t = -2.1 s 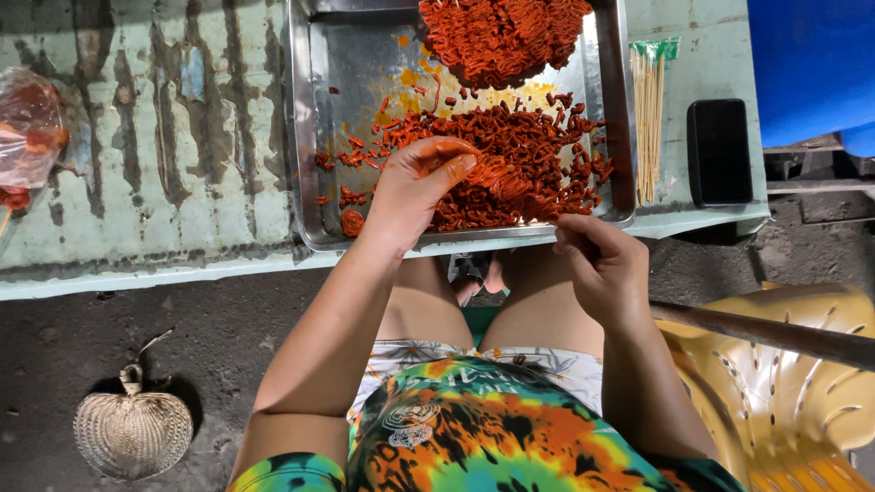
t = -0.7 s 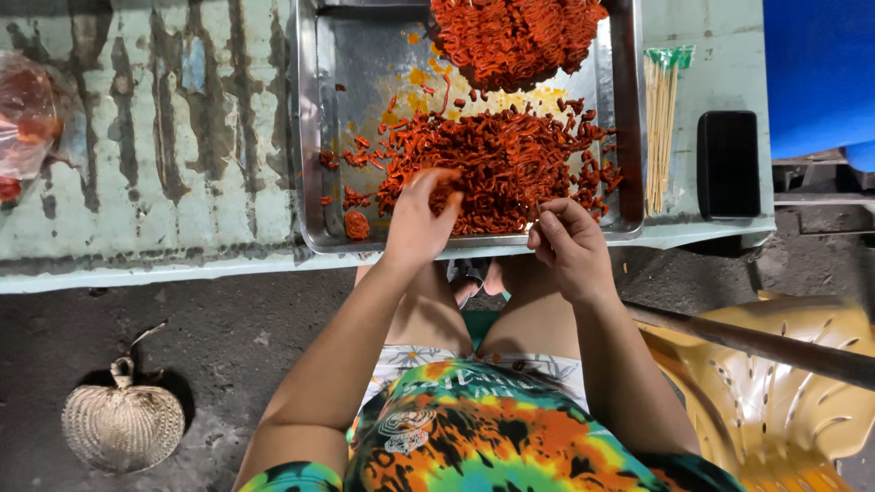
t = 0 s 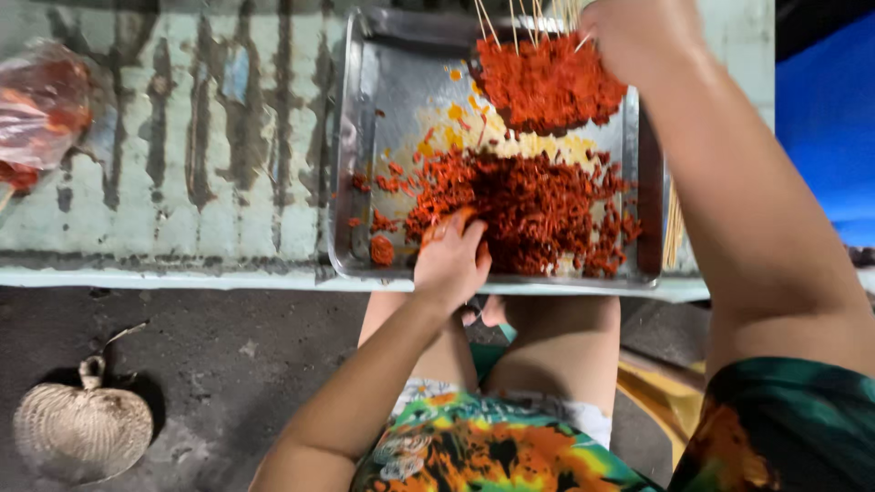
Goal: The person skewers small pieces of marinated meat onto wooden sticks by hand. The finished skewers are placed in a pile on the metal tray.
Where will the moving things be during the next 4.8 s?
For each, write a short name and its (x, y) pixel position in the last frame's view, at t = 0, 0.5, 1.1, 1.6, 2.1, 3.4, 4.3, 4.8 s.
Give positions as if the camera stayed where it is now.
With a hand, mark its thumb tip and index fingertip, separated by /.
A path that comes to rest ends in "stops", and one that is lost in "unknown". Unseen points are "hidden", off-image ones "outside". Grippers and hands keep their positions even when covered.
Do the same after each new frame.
wooden skewer stick: hidden hidden hidden hidden (675, 247) (593, 284) (549, 231) (545, 233)
red marinated meat strip: hidden hidden hidden hidden hidden (473, 172) (504, 205) (507, 198)
left hand: (483, 250)/(481, 225) (483, 248)/(482, 228) (479, 254)/(473, 229) (476, 256)/(469, 233) (477, 254)/(472, 232) (478, 177)/(484, 164) (501, 192)/(490, 170) (506, 197)/(498, 175)
right hand: (586, 25)/(594, 27) (615, 11)/(626, 0) (727, 296)/(750, 278) (666, 258)/(672, 260) (686, 276)/(687, 269) (649, 289)/(643, 281) (597, 285)/(589, 254) (594, 283)/(585, 253)

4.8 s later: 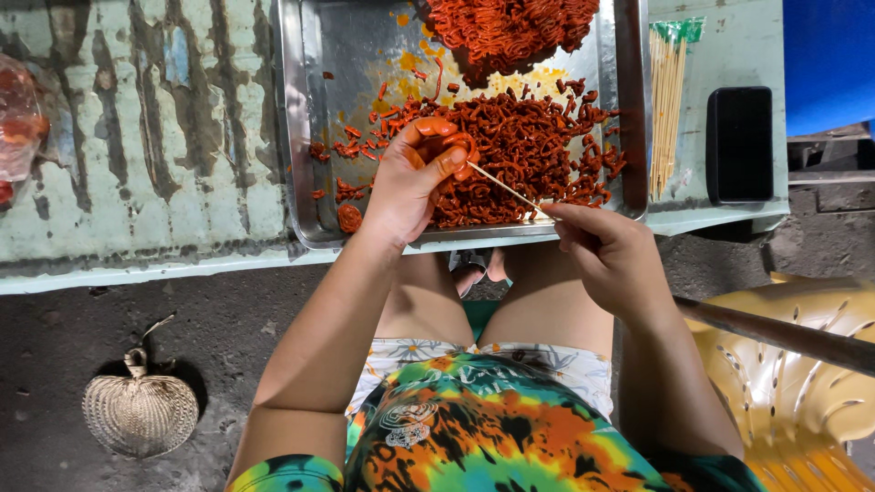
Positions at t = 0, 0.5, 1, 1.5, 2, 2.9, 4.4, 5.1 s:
wooden skewer stick: (506, 187) (509, 182) (507, 184) (502, 178) (503, 181) (479, 175) (524, 158) (530, 163)
red marinated meat strip: (461, 154) (468, 158) (477, 158) (469, 151) (469, 154) (472, 175) (537, 178) (543, 184)
red marinated meat strip: hidden hidden hidden hidden hidden hidden (471, 139) (414, 105)
left hand: (458, 154)/(448, 131) (451, 151)/(456, 144) (463, 165)/(471, 150) (435, 136)/(436, 110) (450, 147)/(443, 124) (477, 172)/(477, 155) (465, 150)/(461, 144) (415, 116)/(420, 95)
right hand: (564, 234)/(550, 204) (562, 230)/(552, 202) (558, 233)/(546, 204) (557, 232)/(545, 202) (553, 227)/(547, 203) (518, 213)/(516, 203) (557, 207)/(546, 203) (563, 212)/(558, 207)

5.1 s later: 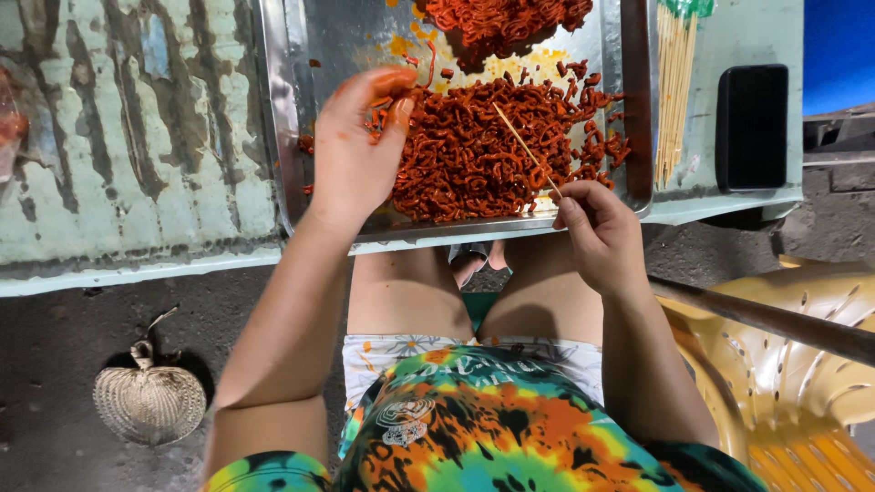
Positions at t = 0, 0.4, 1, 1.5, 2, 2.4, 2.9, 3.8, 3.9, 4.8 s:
wooden skewer stick: (528, 150) (530, 156) (505, 163) (492, 173) (492, 179) (491, 175) (491, 177) (484, 176) (486, 174) (496, 175)
red marinated meat strip: (541, 172) (545, 178) (531, 183) (522, 190) (518, 193) (520, 189) (518, 188) (518, 191) (520, 189) (527, 187)
red marinated meat strip: (401, 93) (409, 76) (424, 124) (434, 147) (436, 153) (438, 156) (445, 154) (437, 150) (441, 149) (452, 153)
left hand: (402, 105)/(407, 82) (379, 100)/(389, 82) (406, 131)/(414, 117) (424, 143)/(417, 114) (431, 144)/(423, 120) (422, 145)/(428, 136) (437, 155)/(440, 140) (398, 125)/(389, 108) (408, 126)/(397, 106) (438, 147)/(429, 126)
right hand: (562, 201)/(557, 196) (567, 209)/(561, 201) (556, 212)/(554, 202) (554, 217)/(553, 204) (551, 219)/(551, 206) (552, 216)/(549, 203) (545, 212)/(543, 202) (542, 220)/(541, 209) (546, 218)/(544, 207) (558, 218)/(555, 204)

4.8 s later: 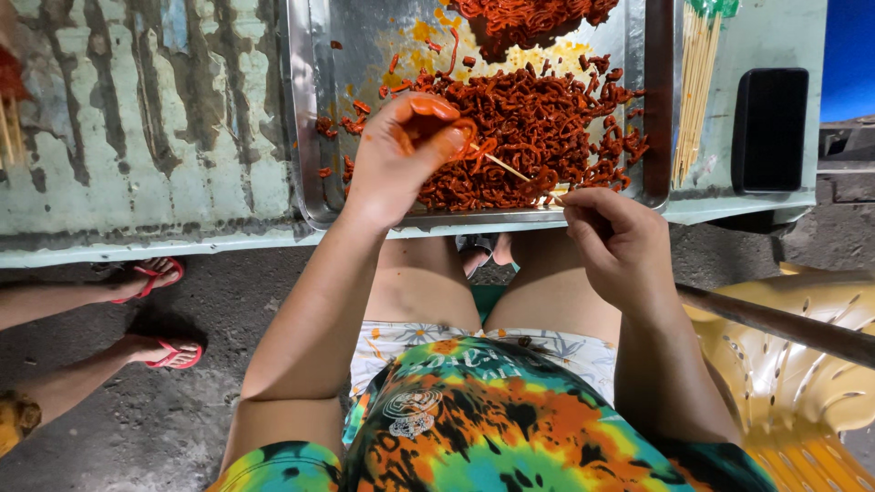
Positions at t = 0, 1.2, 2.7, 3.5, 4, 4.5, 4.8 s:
wooden skewer stick: (511, 169) (511, 155) (507, 158) (502, 160) (498, 159) (496, 153) (496, 147)
red marinated meat strip: (541, 183) (540, 178) (536, 180) (532, 179) (528, 179) (523, 176) (521, 169)
red marinated meat strip: (469, 145) (476, 135) (471, 138) (467, 139) (474, 142) (496, 154) (505, 155)
left hand: (455, 138)/(447, 116) (458, 122)/(459, 112) (440, 125)/(432, 104) (443, 132)/(445, 119) (456, 134)/(460, 119) (485, 148)/(488, 134) (499, 155)/(500, 142)
right hand: (572, 216)/(569, 202) (573, 207)/(567, 190) (567, 207)/(563, 193) (566, 211)/(560, 191) (563, 211)/(558, 190) (550, 204)/(546, 188) (545, 195)/(544, 185)

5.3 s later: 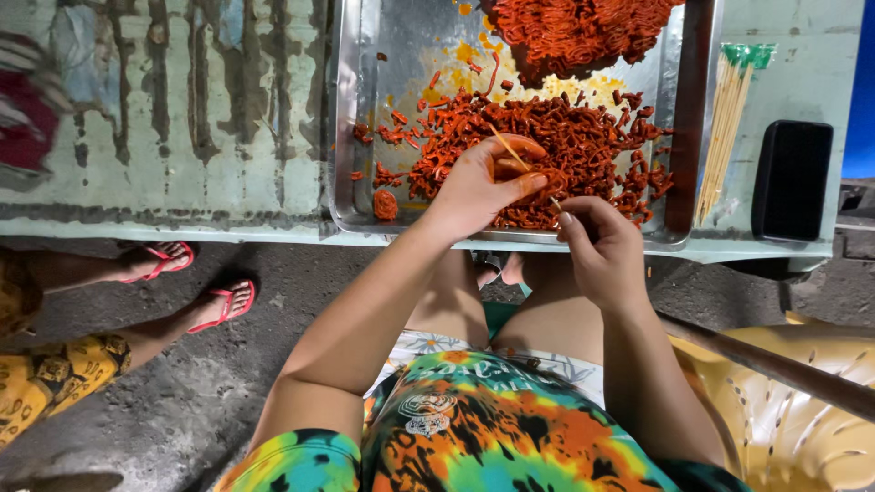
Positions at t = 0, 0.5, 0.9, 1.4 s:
wooden skewer stick: (526, 167) (539, 155) (574, 163) (580, 174)
red marinated meat strip: (548, 193) (559, 177) (589, 189) (595, 202)
red marinated meat strip: (541, 179) (551, 166) (583, 176) (590, 190)
left hand: (542, 184)/(542, 158) (516, 168)/(523, 134) (446, 168)/(449, 153) (467, 155)/(463, 149)
right hand: (564, 218)/(561, 211) (573, 192)/(575, 190) (596, 208)/(583, 207) (605, 224)/(600, 220)

